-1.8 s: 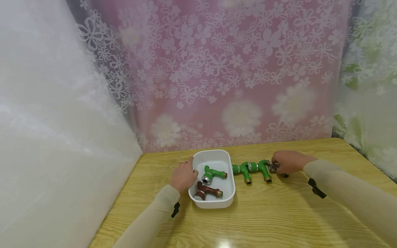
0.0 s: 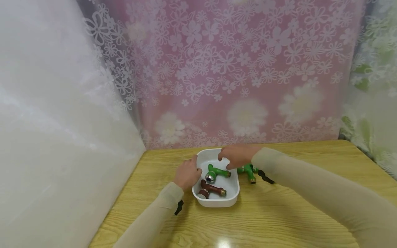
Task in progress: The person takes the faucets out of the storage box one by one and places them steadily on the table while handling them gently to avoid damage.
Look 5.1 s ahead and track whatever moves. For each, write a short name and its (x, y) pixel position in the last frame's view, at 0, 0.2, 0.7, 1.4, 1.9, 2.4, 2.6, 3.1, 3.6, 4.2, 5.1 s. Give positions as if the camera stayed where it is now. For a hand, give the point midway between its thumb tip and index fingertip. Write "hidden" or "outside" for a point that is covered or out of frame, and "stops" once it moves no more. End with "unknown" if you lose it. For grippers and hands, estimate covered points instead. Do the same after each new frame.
green faucet: (216, 173) (216, 173) (216, 172) (216, 173) (216, 173) (216, 174) (217, 173) (218, 170) (218, 168) (225, 167) (246, 165)
right hand: (227, 166) (223, 166) (217, 170) (218, 175) (217, 174) (217, 174) (218, 173) (219, 172) (220, 170) (228, 169) (246, 163)

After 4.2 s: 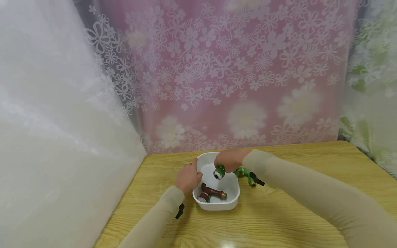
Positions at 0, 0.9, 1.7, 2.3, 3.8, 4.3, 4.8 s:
green faucet: (225, 169) (246, 167) (272, 163) (285, 164) (306, 170) stops
right hand: (227, 172) (245, 165) (271, 162) (284, 163) (306, 168) stops

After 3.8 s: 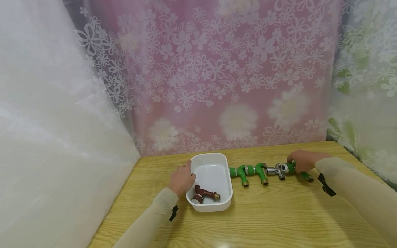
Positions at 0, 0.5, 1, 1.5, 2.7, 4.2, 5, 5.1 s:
right hand: (296, 168) (296, 169) (296, 170) (296, 169) (289, 162) (232, 174) (213, 182) (211, 183)

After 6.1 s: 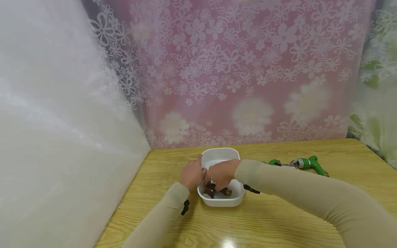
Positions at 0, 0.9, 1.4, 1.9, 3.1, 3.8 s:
brown faucet: (215, 189) (216, 189) (219, 186) (223, 175) (267, 161) hidden
right hand: (215, 189) (218, 193) (220, 187) (225, 176) (268, 163) unknown

